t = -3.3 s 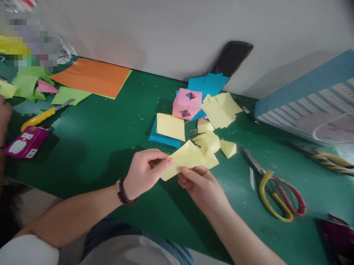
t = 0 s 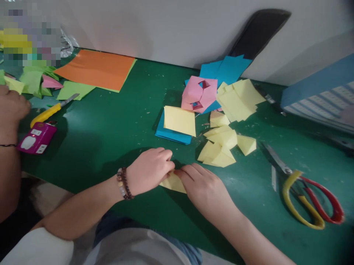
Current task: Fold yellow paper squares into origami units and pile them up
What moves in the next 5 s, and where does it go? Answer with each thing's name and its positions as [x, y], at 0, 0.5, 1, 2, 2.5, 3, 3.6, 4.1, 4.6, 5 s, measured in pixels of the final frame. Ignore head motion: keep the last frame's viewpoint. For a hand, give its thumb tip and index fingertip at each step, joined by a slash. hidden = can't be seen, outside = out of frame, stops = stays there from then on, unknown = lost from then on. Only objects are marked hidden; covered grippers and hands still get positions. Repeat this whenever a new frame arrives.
pale yellow paper square: [173, 182] [169, 180] [170, 178] [171, 178] [173, 178] [185, 161] [188, 150] [174, 155] [183, 159] [181, 162]
left hand: [168, 168]/[164, 174] [163, 169]/[168, 171] [165, 170]/[168, 171] [158, 186]/[167, 170] [157, 188]/[163, 167] [170, 163]/[161, 158] [169, 135]/[169, 141] [180, 155]/[187, 147] [178, 159]/[188, 149] [175, 154]/[187, 143]
right hand: [184, 175]/[177, 175] [182, 174]/[180, 177] [169, 186]/[169, 193] [176, 189]/[171, 190] [182, 181]/[182, 167] [194, 162]/[197, 162] [207, 153]/[210, 159] [193, 169]/[192, 174] [194, 173]/[200, 178] [195, 174]/[201, 178]

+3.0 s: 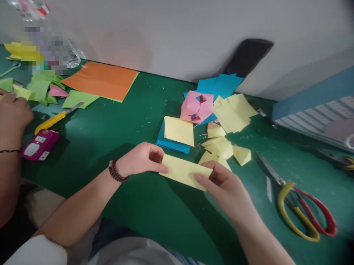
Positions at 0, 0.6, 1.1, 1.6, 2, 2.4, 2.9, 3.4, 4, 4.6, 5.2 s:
pale yellow paper square: [185, 172] [188, 160] [175, 165] [184, 170] [182, 173] [183, 166] [176, 162] [182, 165] [172, 173] [175, 171] [174, 166]
left hand: [171, 173]/[162, 167] [170, 146]/[170, 151] [180, 166]/[187, 157] [179, 171]/[188, 160] [176, 165]/[187, 154] [175, 167]/[183, 158] [178, 156]/[179, 151] [177, 155]/[184, 156] [163, 164]/[152, 162] [161, 176]/[166, 176] [164, 179]/[164, 184]
right hand: [193, 172]/[196, 172] [206, 164]/[209, 169] [193, 180]/[192, 184] [194, 184]/[200, 189] [195, 185]/[200, 189] [201, 172]/[212, 157] [193, 180]/[183, 177] [189, 176]/[186, 175] [189, 179]/[184, 181] [189, 183]/[184, 186] [179, 176]/[177, 176]

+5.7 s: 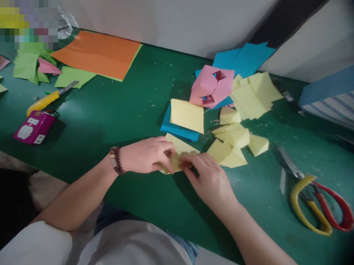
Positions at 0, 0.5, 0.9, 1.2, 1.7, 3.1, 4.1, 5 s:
left hand: [167, 169]/[172, 174] [165, 167]/[171, 175] [166, 168]/[170, 175] [164, 167]/[170, 176] [163, 165]/[173, 174] [165, 161]/[175, 165] [167, 170]/[166, 168] [167, 171]/[174, 171]
right hand: [184, 163]/[182, 162] [184, 162]/[183, 163] [184, 161]/[183, 163] [185, 162]/[183, 164] [184, 162]/[182, 163] [170, 170]/[176, 181] [186, 221]/[177, 208] [199, 196]/[197, 188]

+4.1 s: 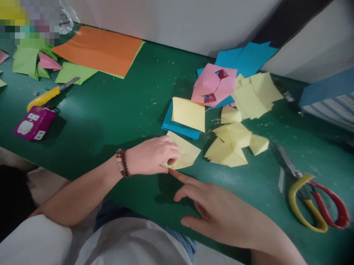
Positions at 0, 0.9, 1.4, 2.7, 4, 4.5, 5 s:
left hand: [168, 168]/[167, 166] [168, 169]/[175, 168] [168, 171]/[175, 164] [173, 168]/[173, 167] [170, 169]/[169, 175] stops
right hand: [187, 218]/[178, 205] [200, 194]/[197, 186] [194, 164]/[197, 169] [193, 163]/[195, 170] [189, 166]/[186, 163] [189, 163]/[186, 166] [189, 163]/[185, 166]

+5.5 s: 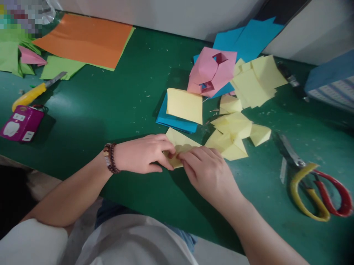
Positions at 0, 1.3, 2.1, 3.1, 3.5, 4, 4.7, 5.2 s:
left hand: [163, 169]/[172, 171] [162, 169]/[169, 174] [162, 177]/[169, 173] [162, 160]/[170, 165] [165, 162]/[176, 164] [172, 166]/[173, 163] stops
right hand: [186, 157]/[181, 160] [185, 157]/[184, 159] [193, 159]/[192, 157] [183, 183]/[180, 180] [175, 167]/[178, 174] [185, 185]/[186, 187] [197, 183]/[201, 185] [213, 175]/[209, 172]

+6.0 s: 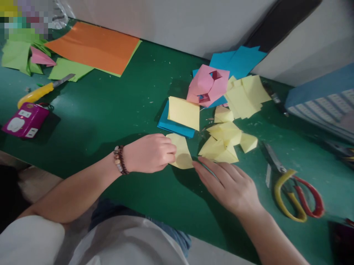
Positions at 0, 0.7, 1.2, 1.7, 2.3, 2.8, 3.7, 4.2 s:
pale yellow paper square: [180, 152] [180, 165] [179, 160] [177, 160] stops
left hand: [169, 159]/[167, 161] [168, 168]/[165, 170] [167, 174]/[163, 176] [160, 190]/[162, 179] [161, 194]/[171, 178] stops
right hand: [203, 171]/[193, 164] [190, 179]/[184, 178] [180, 169]/[178, 166] [179, 167]/[177, 168] [180, 167]/[176, 167] stops

